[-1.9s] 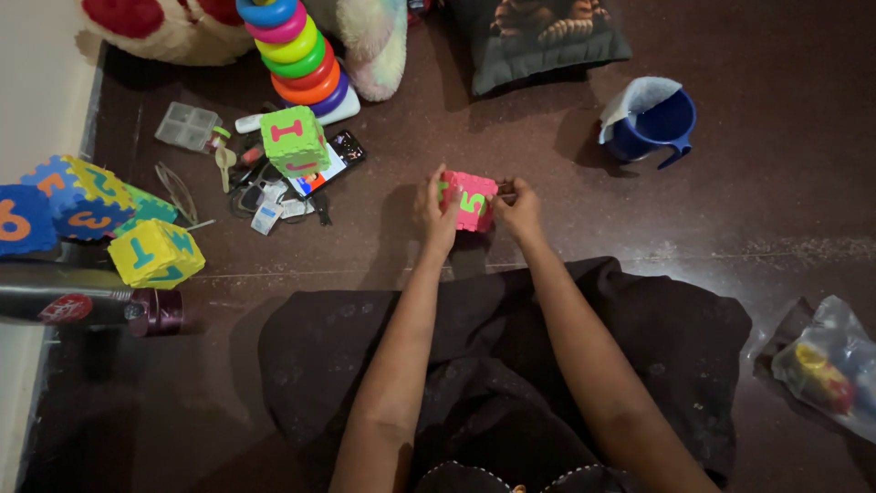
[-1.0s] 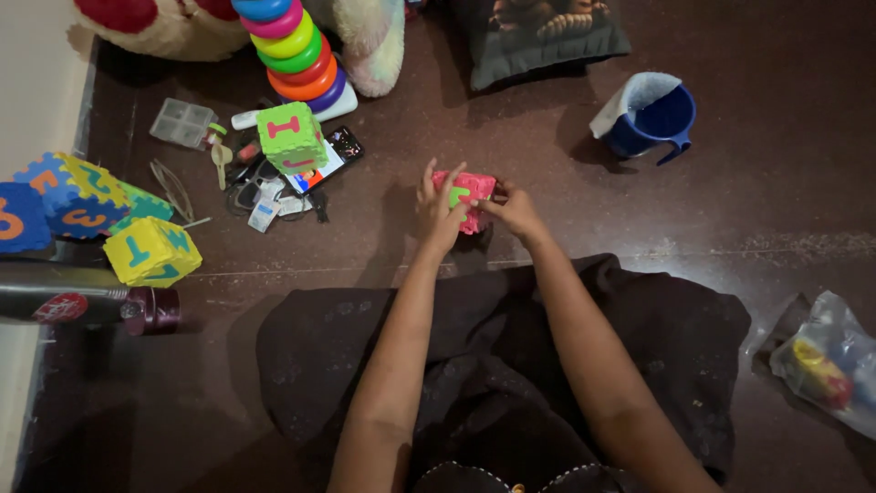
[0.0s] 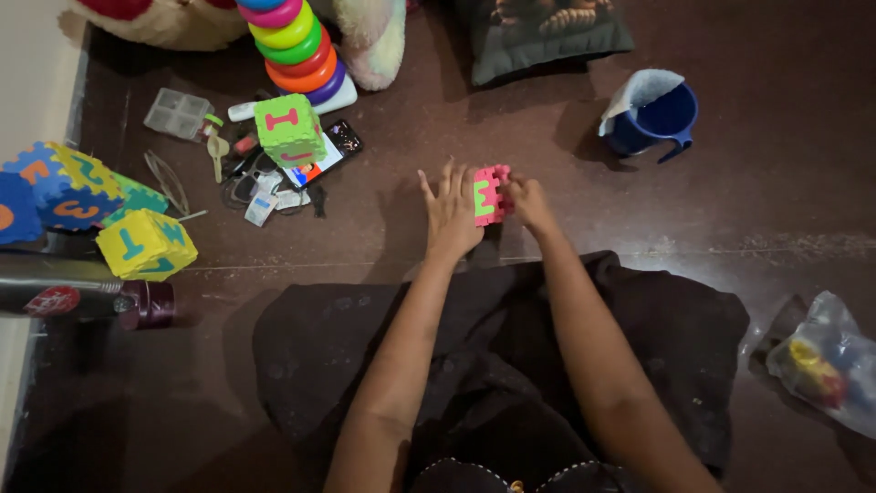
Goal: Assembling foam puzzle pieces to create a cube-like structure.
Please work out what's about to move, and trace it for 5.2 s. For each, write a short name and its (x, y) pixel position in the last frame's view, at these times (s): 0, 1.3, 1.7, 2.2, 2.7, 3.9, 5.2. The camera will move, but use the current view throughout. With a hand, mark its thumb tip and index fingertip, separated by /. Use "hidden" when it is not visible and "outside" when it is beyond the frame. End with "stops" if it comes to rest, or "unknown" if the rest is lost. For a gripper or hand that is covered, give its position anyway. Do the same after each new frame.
pink foam puzzle cube: (486, 196) (481, 190) (452, 182) (466, 200) (472, 208) (479, 213) (473, 198)
left hand: (480, 214)/(472, 168) (478, 220)/(461, 163) (459, 195)/(458, 166) (447, 188)/(451, 174) (452, 183)/(462, 182) (462, 193)/(467, 181) (448, 187)/(443, 186)
right hand: (508, 181)/(501, 184) (506, 172)/(507, 168) (488, 196)/(475, 180) (500, 177)/(499, 169) (487, 183)/(490, 177) (498, 196)/(488, 185) (498, 184)/(503, 187)

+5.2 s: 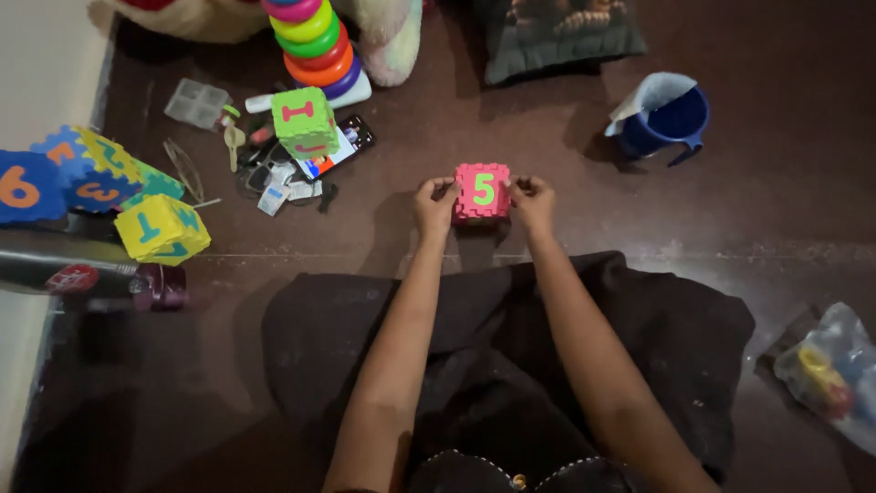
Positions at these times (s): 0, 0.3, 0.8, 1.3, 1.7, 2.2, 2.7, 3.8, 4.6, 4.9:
pink foam piece with round hole: hidden hidden hidden hidden hidden hidden hidden (482, 195) (482, 196) (466, 186)
left hand: (457, 182)/(452, 181) (459, 183)/(454, 182) (462, 184)/(455, 168) (460, 186)/(453, 174) (467, 197)/(458, 172) (470, 198)/(457, 171) (465, 196)/(456, 169) (466, 188)/(453, 164) (467, 184)/(454, 162) (441, 173)/(440, 168)
right hand: (507, 180)/(513, 183) (511, 179)/(516, 184) (512, 177)/(511, 170) (509, 182)/(511, 175) (494, 190)/(510, 170) (488, 195)/(507, 169) (496, 197)/(505, 173) (506, 182)/(493, 183) (479, 204)/(482, 191) (536, 166)/(532, 160)

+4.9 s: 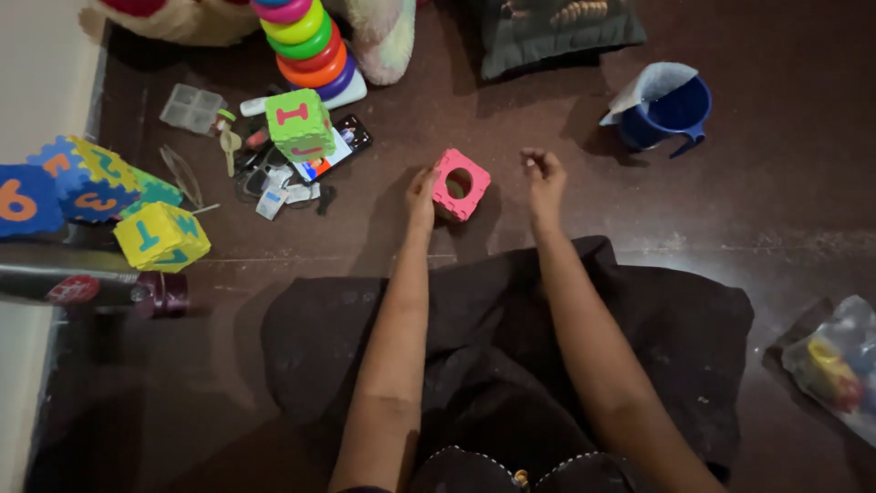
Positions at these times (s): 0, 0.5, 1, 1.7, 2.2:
pink foam piece with round hole: (458, 183) (459, 186) (471, 179) (517, 188) (525, 191)
left hand: (434, 172)/(432, 167) (434, 173)/(436, 169) (448, 176)/(444, 160) (441, 177)/(437, 165) (473, 188)/(461, 167)
right hand: (527, 161)/(523, 156) (474, 192)/(479, 180) (459, 202)/(473, 179) (518, 196)/(524, 182) (469, 211)/(467, 199)

